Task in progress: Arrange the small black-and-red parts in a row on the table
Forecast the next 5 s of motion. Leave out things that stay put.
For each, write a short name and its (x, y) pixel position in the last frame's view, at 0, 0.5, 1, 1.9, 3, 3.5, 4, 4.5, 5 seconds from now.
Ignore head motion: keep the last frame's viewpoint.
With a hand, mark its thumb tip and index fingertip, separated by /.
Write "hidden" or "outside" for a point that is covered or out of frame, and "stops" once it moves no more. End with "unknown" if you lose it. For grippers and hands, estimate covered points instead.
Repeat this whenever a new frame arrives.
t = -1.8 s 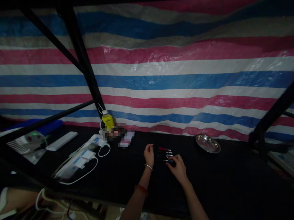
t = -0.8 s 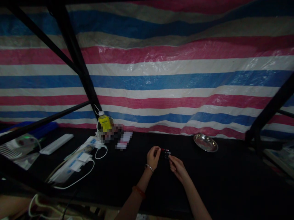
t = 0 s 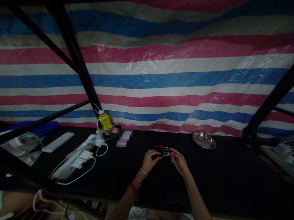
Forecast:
left hand: (161, 157)/(162, 155) (161, 157)/(162, 153) (166, 153)/(170, 152) (161, 160)/(162, 157) (162, 159)/(162, 156) (161, 159)/(162, 155) (161, 157)/(160, 154) (159, 155)/(159, 154) (157, 152)/(157, 152)
right hand: (173, 153)/(171, 149) (175, 149)/(173, 149) (171, 154)/(169, 154) (178, 145)/(177, 144) (176, 147)/(177, 145) (176, 149)/(178, 146) (181, 146)/(187, 143) (176, 151)/(179, 145) (171, 151)/(170, 147)

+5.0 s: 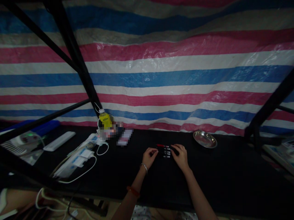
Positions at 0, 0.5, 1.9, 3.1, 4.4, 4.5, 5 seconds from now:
black pen-like part with silver end: (163, 153) (162, 153) (167, 143) (166, 148) (165, 147) (165, 146) (163, 151)
left hand: (158, 151)/(158, 151) (155, 149)/(155, 149) (157, 150)/(154, 146) (164, 146)/(163, 142) (162, 146)/(161, 144) (162, 146)/(161, 143) (160, 152)/(161, 149)
right hand: (172, 150)/(171, 145) (167, 154)/(167, 152) (173, 146)/(172, 147) (171, 148)/(171, 151) (172, 149)/(171, 147) (172, 149)/(171, 148) (181, 145)/(180, 144)

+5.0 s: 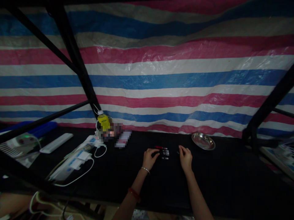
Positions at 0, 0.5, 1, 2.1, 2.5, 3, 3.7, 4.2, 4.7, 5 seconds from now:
left hand: (159, 154)/(160, 151) (159, 155)/(160, 153) (157, 153)/(158, 152) (157, 152)/(157, 150) (154, 148)/(154, 148) (155, 149)/(155, 148) (157, 150)/(157, 151) (158, 148)/(157, 147) (163, 148)/(162, 144) (163, 149)/(163, 147)
right hand: (179, 148)/(178, 146) (175, 151)/(173, 150) (174, 151)/(173, 149) (169, 154)/(169, 153) (173, 148)/(172, 147) (173, 149)/(173, 148) (167, 155)/(166, 153) (169, 152)/(167, 151) (171, 151)/(169, 149) (171, 151)/(170, 149)

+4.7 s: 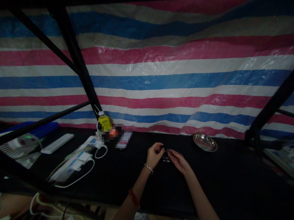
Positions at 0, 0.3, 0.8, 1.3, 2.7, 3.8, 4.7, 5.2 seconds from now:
black pen-like part with silver end: (165, 150) (165, 149) (162, 152) (162, 154) stops
black pen-like part with silver end: (163, 151) (163, 151) (163, 151) (163, 151) (163, 151) (163, 152) (171, 143) (166, 149)
left hand: (164, 149)/(164, 145) (164, 150)/(164, 148) (159, 153)/(159, 151) (158, 153)/(158, 152) (156, 154)/(158, 153) (155, 153)/(156, 150) (151, 146)/(150, 149) (164, 147)/(163, 145)

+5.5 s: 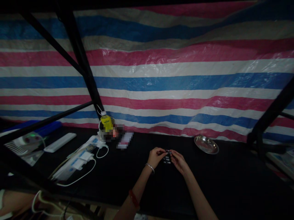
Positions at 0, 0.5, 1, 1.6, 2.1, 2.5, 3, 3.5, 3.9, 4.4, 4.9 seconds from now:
red pen-like part with silver end: (163, 150) (163, 150) (163, 150) (163, 150) (163, 150) (163, 150) (164, 147) (172, 142) (166, 144) (162, 146) (160, 147)
left hand: (167, 153)/(166, 152) (159, 151)/(161, 150) (160, 152)/(162, 152) (160, 154)/(162, 152) (160, 153)/(161, 152) (157, 152)/(159, 149) (157, 151)/(157, 148) (157, 149)/(157, 148) stops
right hand: (172, 152)/(170, 151) (178, 150)/(177, 147) (179, 150)/(177, 149) (176, 154)/(173, 153) (175, 155)/(174, 153) (171, 152)/(171, 149) (168, 149)/(167, 148) (173, 147)/(172, 146) (169, 148)/(168, 148) (167, 150)/(165, 150) (164, 151)/(163, 150)

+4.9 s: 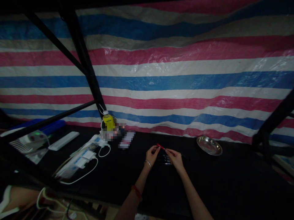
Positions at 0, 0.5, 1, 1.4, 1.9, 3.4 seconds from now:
left hand: (160, 148)/(160, 147) (159, 147)/(159, 146) (160, 149)/(159, 149) (161, 151)/(161, 150) (162, 151)/(162, 148) (171, 160)/(164, 146)
right hand: (166, 151)/(165, 150) (165, 153)/(164, 151) (181, 148)/(176, 152) (181, 147)/(179, 148) (177, 151)/(177, 151) (175, 152)/(179, 148)

